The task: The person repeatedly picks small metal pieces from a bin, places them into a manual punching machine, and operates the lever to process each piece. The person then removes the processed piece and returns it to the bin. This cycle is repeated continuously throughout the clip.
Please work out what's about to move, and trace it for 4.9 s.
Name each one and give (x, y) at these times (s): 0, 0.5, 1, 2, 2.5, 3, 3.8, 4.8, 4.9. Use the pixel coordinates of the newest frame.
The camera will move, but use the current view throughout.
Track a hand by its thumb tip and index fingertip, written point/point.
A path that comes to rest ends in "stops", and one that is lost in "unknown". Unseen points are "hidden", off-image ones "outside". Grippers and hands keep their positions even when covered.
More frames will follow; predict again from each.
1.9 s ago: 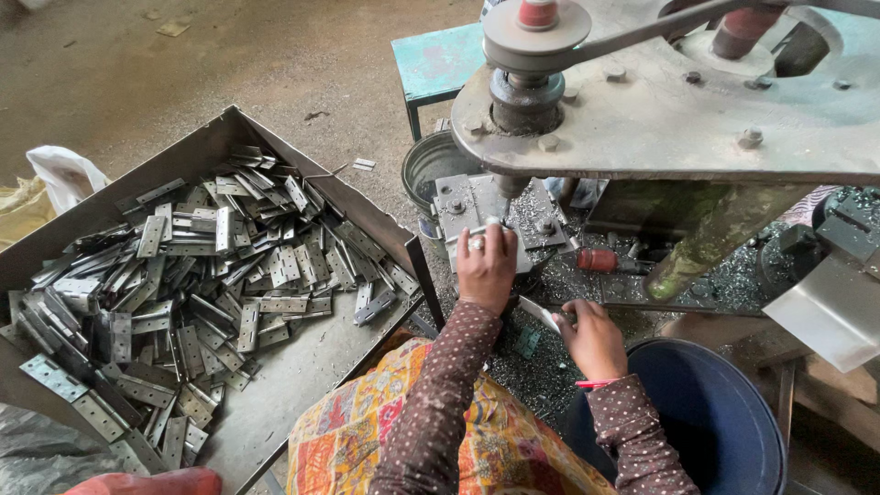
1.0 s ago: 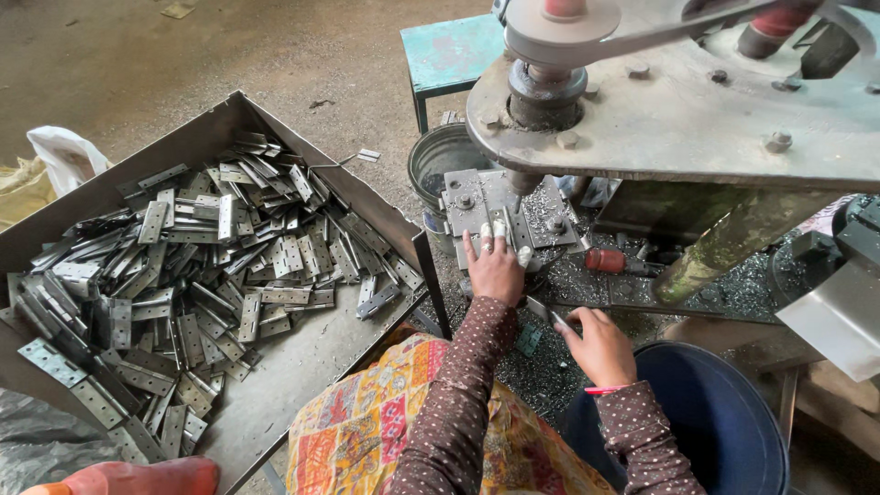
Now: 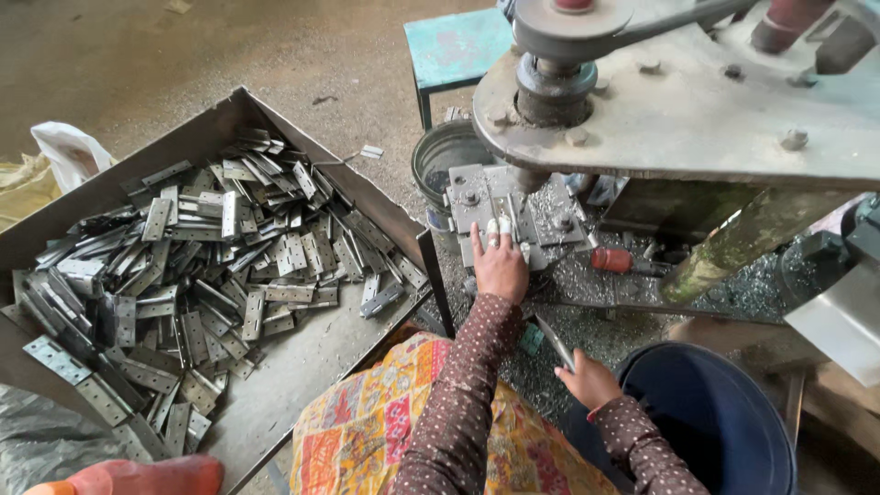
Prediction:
metal machine lever handle: (554, 342) (552, 347) (554, 349) (568, 326) (566, 325) (560, 328) (558, 324) (559, 341) (558, 342)
steel hinge: (506, 216) (500, 211) (499, 199) (504, 193) stops
steel hinge: (382, 300) (382, 300) (382, 300) (369, 290) (367, 288) (373, 295) (513, 251) (514, 225) (512, 233)
left hand: (515, 256)/(509, 251) (512, 254)/(507, 243) (512, 249)/(508, 253) (382, 306)/(377, 291) (381, 308)/(379, 296) (373, 313)/(363, 292) (488, 282)/(483, 249) (522, 264)/(516, 254) (523, 267)/(517, 261)
right hand: (555, 370)/(574, 368) (558, 373)/(575, 360) (561, 367)/(574, 364) (570, 351)/(596, 346) (567, 352)/(594, 347) (564, 353)/(587, 346) (561, 351)/(583, 343) (564, 372)/(579, 373) (560, 366)/(581, 364)

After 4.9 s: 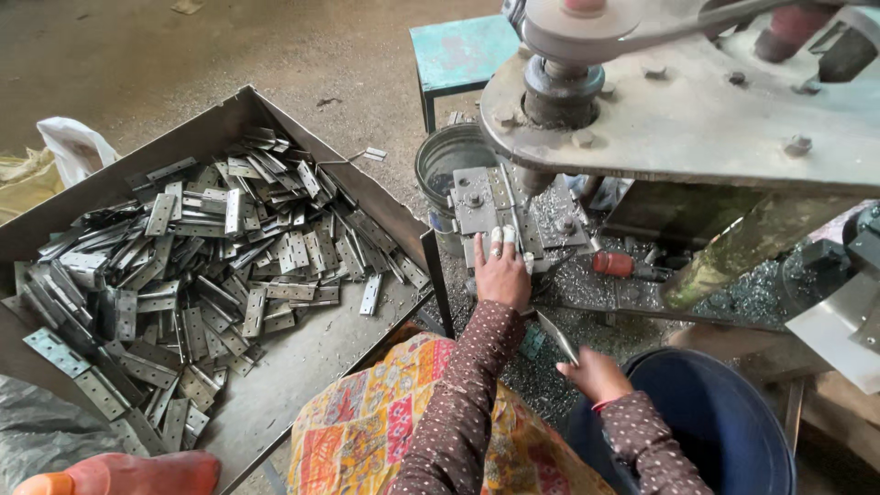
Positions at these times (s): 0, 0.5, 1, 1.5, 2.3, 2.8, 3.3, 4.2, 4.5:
metal machine lever handle: (555, 337) (556, 335) (556, 346) (554, 351) (563, 315) (562, 320) (562, 315) (555, 322) (557, 334)
steel hinge: (510, 227) (508, 208) (504, 206) (498, 199) (543, 267) (500, 227) (533, 242) (509, 217) (512, 214)
left hand: (521, 262)/(515, 255) (517, 256)/(514, 257) (512, 248)/(510, 248) (511, 238)/(510, 245) (527, 282)/(526, 275) (522, 259)/(519, 236) (527, 278)/(518, 265) (520, 256)/(513, 262) (520, 258)/(515, 259)
right hand: (557, 361)/(578, 359) (559, 365)/(578, 359) (562, 369)/(578, 372) (560, 373)/(576, 369) (577, 318)/(588, 311) (582, 321)/(590, 312) (579, 325)/(588, 317) (558, 360)/(578, 353) (562, 364)/(578, 351)

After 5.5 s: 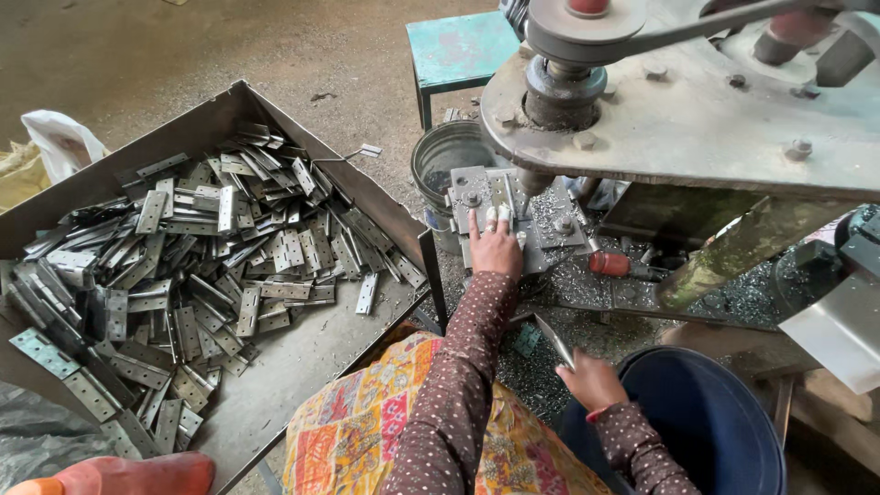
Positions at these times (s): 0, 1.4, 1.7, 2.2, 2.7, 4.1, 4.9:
metal machine lever handle: (553, 341) (573, 322) (574, 313) (563, 321) (559, 317) (564, 329) (562, 340)
steel hinge: (367, 293) (365, 280) (367, 288) (394, 263) (527, 241) (520, 214) (515, 191)
left hand: (516, 240)/(513, 248) (372, 291)/(369, 279) (368, 313)/(367, 297) (392, 287)/(384, 266) (532, 281)/(524, 257) (523, 247)/(521, 240) (521, 233)/(520, 236)
right hand: (557, 362)/(572, 356) (572, 344)/(597, 344) (573, 339)/(598, 341) (565, 344)/(587, 337) (557, 348)/(581, 332) (566, 353)/(589, 348) (566, 363)/(583, 362)

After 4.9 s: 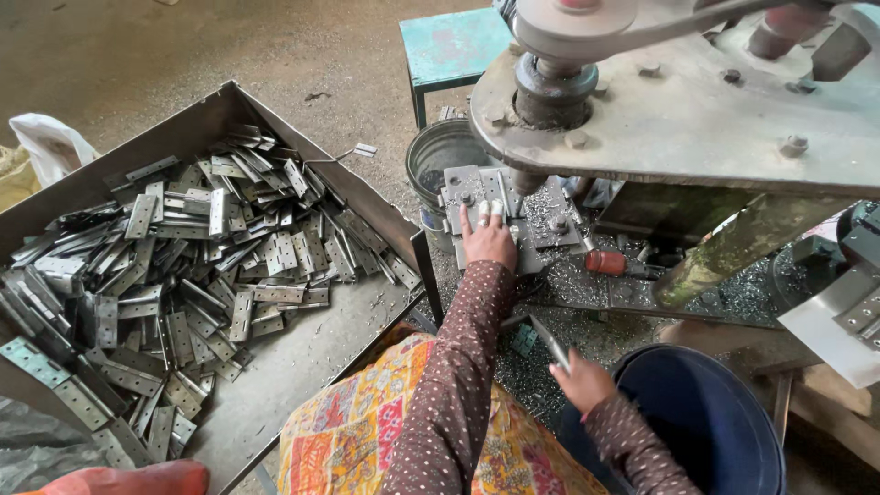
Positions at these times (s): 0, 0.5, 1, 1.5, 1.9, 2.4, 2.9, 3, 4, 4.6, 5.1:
metal machine lever handle: (550, 344) (551, 316) (562, 329) (564, 327) (564, 325) (562, 327) (565, 330) (562, 327) (547, 343) stops
steel hinge: (496, 195) (502, 195) (502, 195) (498, 189) (526, 266) (499, 237) (521, 255) (531, 246) (507, 229) (506, 213) (496, 205)
left hand: (504, 238)/(503, 240) (520, 275)/(516, 265) (541, 300)/(534, 273) (500, 227)/(499, 226) (515, 293)/(514, 277) (526, 248)/(521, 236) (525, 296)/(506, 273) (531, 283)/(517, 267) (522, 262)/(504, 247) (515, 249)/(505, 246) (509, 247)/(503, 252)
right hand: (554, 367)/(571, 365) (567, 324)/(581, 312) (579, 318)/(590, 310) (586, 317)/(593, 316) (590, 314)/(595, 312) (592, 314)/(599, 314) (589, 315)/(594, 315) (583, 317)/(590, 317) (547, 367)/(566, 361) (553, 364)/(571, 347) (549, 362)/(568, 350)

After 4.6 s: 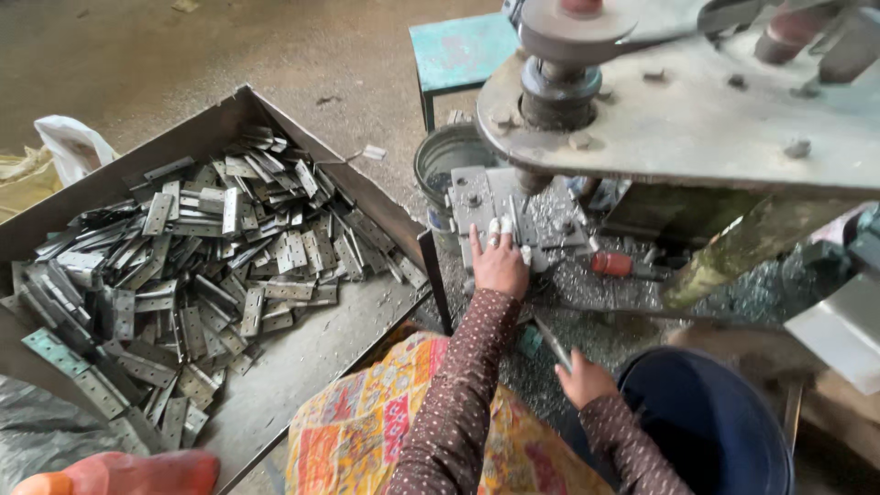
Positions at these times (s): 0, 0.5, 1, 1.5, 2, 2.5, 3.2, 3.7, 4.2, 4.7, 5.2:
metal machine lever handle: (553, 344) (549, 348) (551, 337) (586, 347) (593, 332) (590, 333) (579, 328) (573, 331) (561, 332) (548, 329) (553, 328)
steel hinge: (510, 217) (500, 210) (501, 199) stops
steel hinge: hidden hidden hidden hidden hidden hidden (312, 303) (312, 301) (340, 303) (501, 249) (508, 239)
steel hinge: hidden (318, 294) (318, 294) (318, 294) (318, 294) (318, 294) (335, 315) (333, 331) stops
left hand: (518, 253)/(509, 250) (512, 250)/(507, 255) (511, 242)/(507, 248) (449, 298)/(448, 277) (292, 281)/(293, 267) (300, 289)/(301, 278) (327, 321)/(328, 312) (320, 321)/(318, 309) (344, 317)/(333, 306) (504, 266)/(502, 239) (519, 270)/(510, 256)
right hand: (555, 369)/(573, 352) (551, 366)/(570, 355) (553, 362)/(571, 361) (578, 361)/(598, 360) (589, 358)/(603, 349) (588, 358)/(605, 350) (576, 351)/(598, 355) (571, 353)/(594, 359) (559, 356)/(582, 353) (550, 355)/(574, 350) (554, 356)/(578, 344)

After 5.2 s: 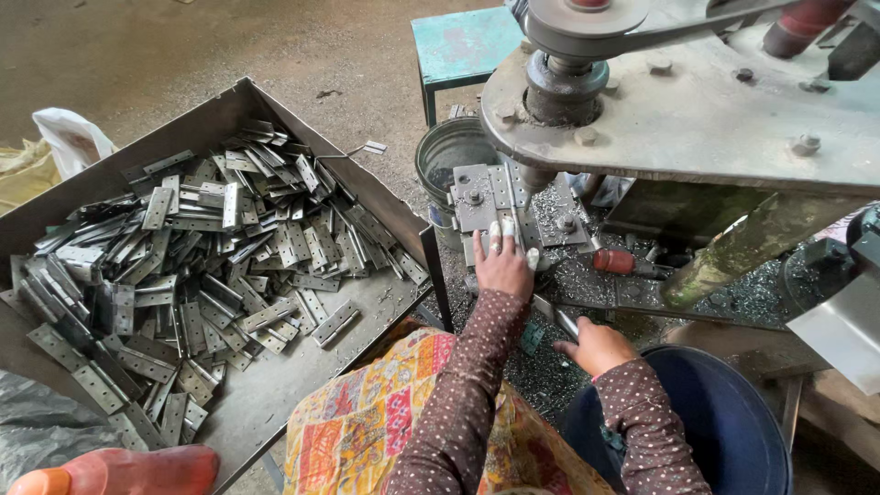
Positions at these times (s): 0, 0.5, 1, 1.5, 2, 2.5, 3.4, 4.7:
metal machine lever handle: (558, 318) (560, 334) (556, 343) (557, 341) (556, 335) (556, 312) (562, 314) (555, 339)
steel hinge: (513, 228) (515, 217) (510, 213) (505, 199) (505, 191) (517, 218) (507, 228) (518, 216)
left hand: (524, 259)/(515, 245) (523, 253)/(516, 237) (520, 238)/(515, 230) (514, 233)/(509, 232) (514, 234)/(514, 231) (524, 271)/(519, 264) (507, 251)/(499, 228) (522, 242)/(516, 241)
right hand: (559, 346)/(583, 334) (561, 361)/(578, 359) (559, 360)/(576, 354) (558, 359)/(575, 357) (560, 360)/(580, 363) (572, 322)/(587, 315) (582, 312)/(594, 303) (560, 359)/(574, 348)

